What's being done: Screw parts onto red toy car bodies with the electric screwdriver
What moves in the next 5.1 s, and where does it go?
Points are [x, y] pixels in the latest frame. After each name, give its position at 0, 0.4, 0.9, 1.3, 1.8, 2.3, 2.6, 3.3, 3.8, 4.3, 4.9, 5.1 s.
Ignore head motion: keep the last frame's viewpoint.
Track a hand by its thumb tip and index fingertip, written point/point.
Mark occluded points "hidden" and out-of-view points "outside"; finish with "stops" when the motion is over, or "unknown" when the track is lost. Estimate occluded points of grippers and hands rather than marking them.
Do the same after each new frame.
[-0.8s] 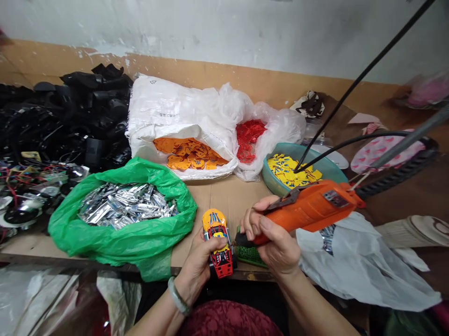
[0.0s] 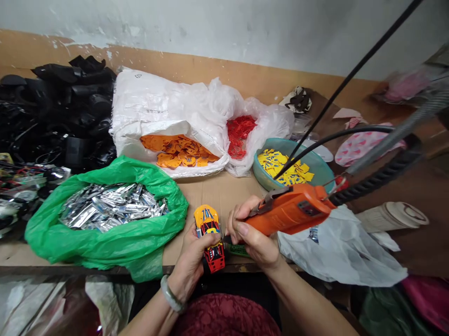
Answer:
orange electric screwdriver: [284, 212] [302, 216] [303, 218] [301, 218] [299, 194] [282, 195] [282, 197] [284, 197] [286, 200] [284, 204] [306, 210] [310, 219]
left hand: [222, 234]/[213, 221] [224, 231]/[212, 223] [223, 229]/[214, 222] [221, 233]/[213, 222] [220, 242]/[213, 224] [218, 241]/[213, 223] [219, 241]/[212, 223] [221, 241]/[213, 221] [220, 243]/[214, 222] [221, 244]/[215, 225] [218, 232]/[211, 221] [219, 228]/[214, 221]
right hand: [239, 222]/[240, 216] [272, 215]/[273, 210] [272, 218]/[273, 212] [270, 219]/[272, 213] [259, 201]/[258, 192] [243, 205]/[243, 196] [242, 208]/[243, 200] [242, 209]/[243, 201] [243, 212]/[243, 204] [240, 217]/[242, 211] [271, 214]/[273, 208] [276, 220]/[277, 214]

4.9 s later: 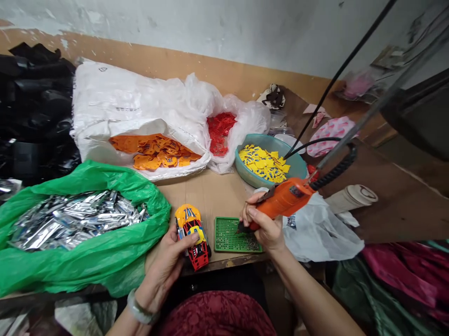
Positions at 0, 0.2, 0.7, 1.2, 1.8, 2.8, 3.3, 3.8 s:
orange electric screwdriver: [280, 202] [285, 209] [279, 210] [294, 204] [265, 190] [257, 200] [253, 176] [248, 133]
red toy car with orange hood and yellow roof: [193, 237] [197, 237] [196, 233] [197, 234] [193, 233] [194, 235] [172, 238] [173, 232]
left hand: [201, 233]/[194, 221] [201, 228]/[198, 221] [198, 227]/[196, 219] [195, 225]/[195, 219] [193, 225]/[193, 218] [201, 227]/[195, 218] [170, 239]/[174, 222] [159, 226]/[168, 217]
right hand: [250, 208]/[251, 202] [256, 214]/[257, 207] [253, 214]/[253, 208] [260, 209]/[260, 202] [228, 204]/[227, 194] [214, 219]/[218, 213] [233, 187]/[241, 173] [176, 248]/[178, 213]

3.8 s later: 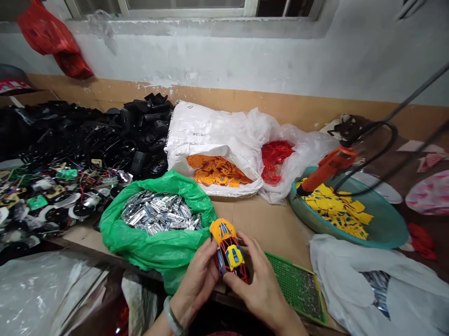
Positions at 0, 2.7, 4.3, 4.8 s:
right hand: [229, 269]/[235, 233] [267, 258]/[263, 244] [265, 176]/[268, 173] [266, 177]/[270, 173]

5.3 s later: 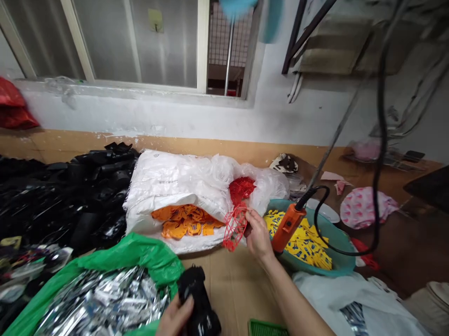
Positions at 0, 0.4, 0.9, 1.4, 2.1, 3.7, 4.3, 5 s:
black toy car chassis: [198, 302] [209, 304] [211, 304] [209, 303] [209, 303] outside outside outside
red lattice car body frame: [235, 227] [217, 304] [216, 308] [211, 309] [211, 307] outside outside outside
orange car hood piece: hidden hidden hidden hidden hidden [203, 249] [215, 300] [220, 326]
left hand: [196, 290]/[198, 279] [201, 284]/[209, 279] [200, 286]/[210, 278] [212, 293]/[209, 285] [214, 295]/[214, 289] [200, 334]/[200, 314] [230, 314]/[219, 297] unknown
right hand: [246, 211]/[238, 210] [216, 267]/[210, 272] [217, 268]/[208, 271] [221, 277]/[218, 269] outside/[222, 307] [201, 241]/[203, 232] [220, 288]/[226, 285] [224, 322]/[217, 304]

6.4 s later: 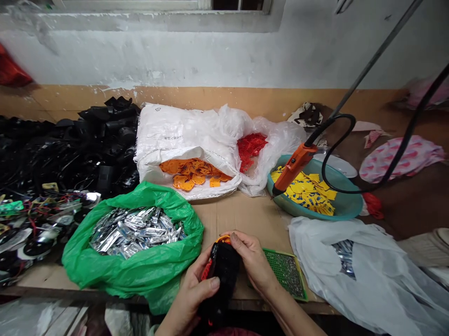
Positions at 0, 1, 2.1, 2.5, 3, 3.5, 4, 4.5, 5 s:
orange electric screwdriver: [293, 169] [293, 169] [293, 169] [316, 211] [330, 250] [306, 248] [303, 248] [332, 250] [318, 258]
black toy car chassis: [222, 282] [234, 297] [231, 298] [234, 304] [238, 312] [234, 313] [234, 313] [234, 308] [234, 308]
red lattice car body frame: [208, 272] [219, 306] [231, 299] [234, 306] [239, 315] [234, 315] [234, 315] [234, 312] [234, 310]
orange car hood piece: [224, 240] [229, 260] [230, 253] [235, 260] [237, 266] [233, 268] [233, 267] [234, 264] [233, 262]
left hand: [218, 278]/[220, 244] [227, 265]/[234, 270] [235, 255]/[235, 259] [240, 263]/[239, 267] [242, 270]/[240, 271] [239, 272]/[237, 271] [238, 271]/[236, 270] [241, 268]/[237, 262] [239, 266]/[236, 262]
right hand: [229, 234]/[219, 238] [228, 258]/[221, 250] [285, 204]/[307, 190] [283, 214]/[289, 202] [282, 241]/[285, 235] [268, 242]/[271, 235] [268, 244]/[271, 237] [282, 237]/[280, 227] [272, 248]/[273, 237]

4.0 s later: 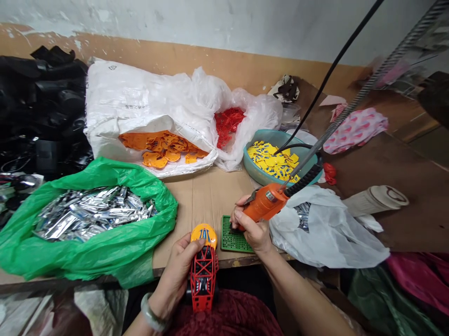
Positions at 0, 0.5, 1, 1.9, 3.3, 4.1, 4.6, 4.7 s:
orange electric screwdriver: [262, 205] [282, 190] [266, 197] [268, 205] [257, 193] [256, 192] [278, 188] [280, 189]
black toy car chassis: [203, 273] [203, 270] [203, 269] [201, 266] [202, 277] [202, 276] [199, 267] [197, 266]
left hand: [208, 238]/[208, 238] [210, 234]/[208, 231] [208, 233]/[208, 230] [205, 231]/[203, 229] [210, 241]/[211, 234] [213, 240]/[213, 234] [208, 233]/[206, 232] [205, 232]/[203, 227]
right hand: [236, 210]/[240, 204] [245, 199]/[246, 191] [235, 210]/[238, 200] [239, 210]/[243, 203] [232, 200]/[234, 192] [226, 206]/[230, 197] [242, 196]/[243, 187] [242, 196]/[243, 187]

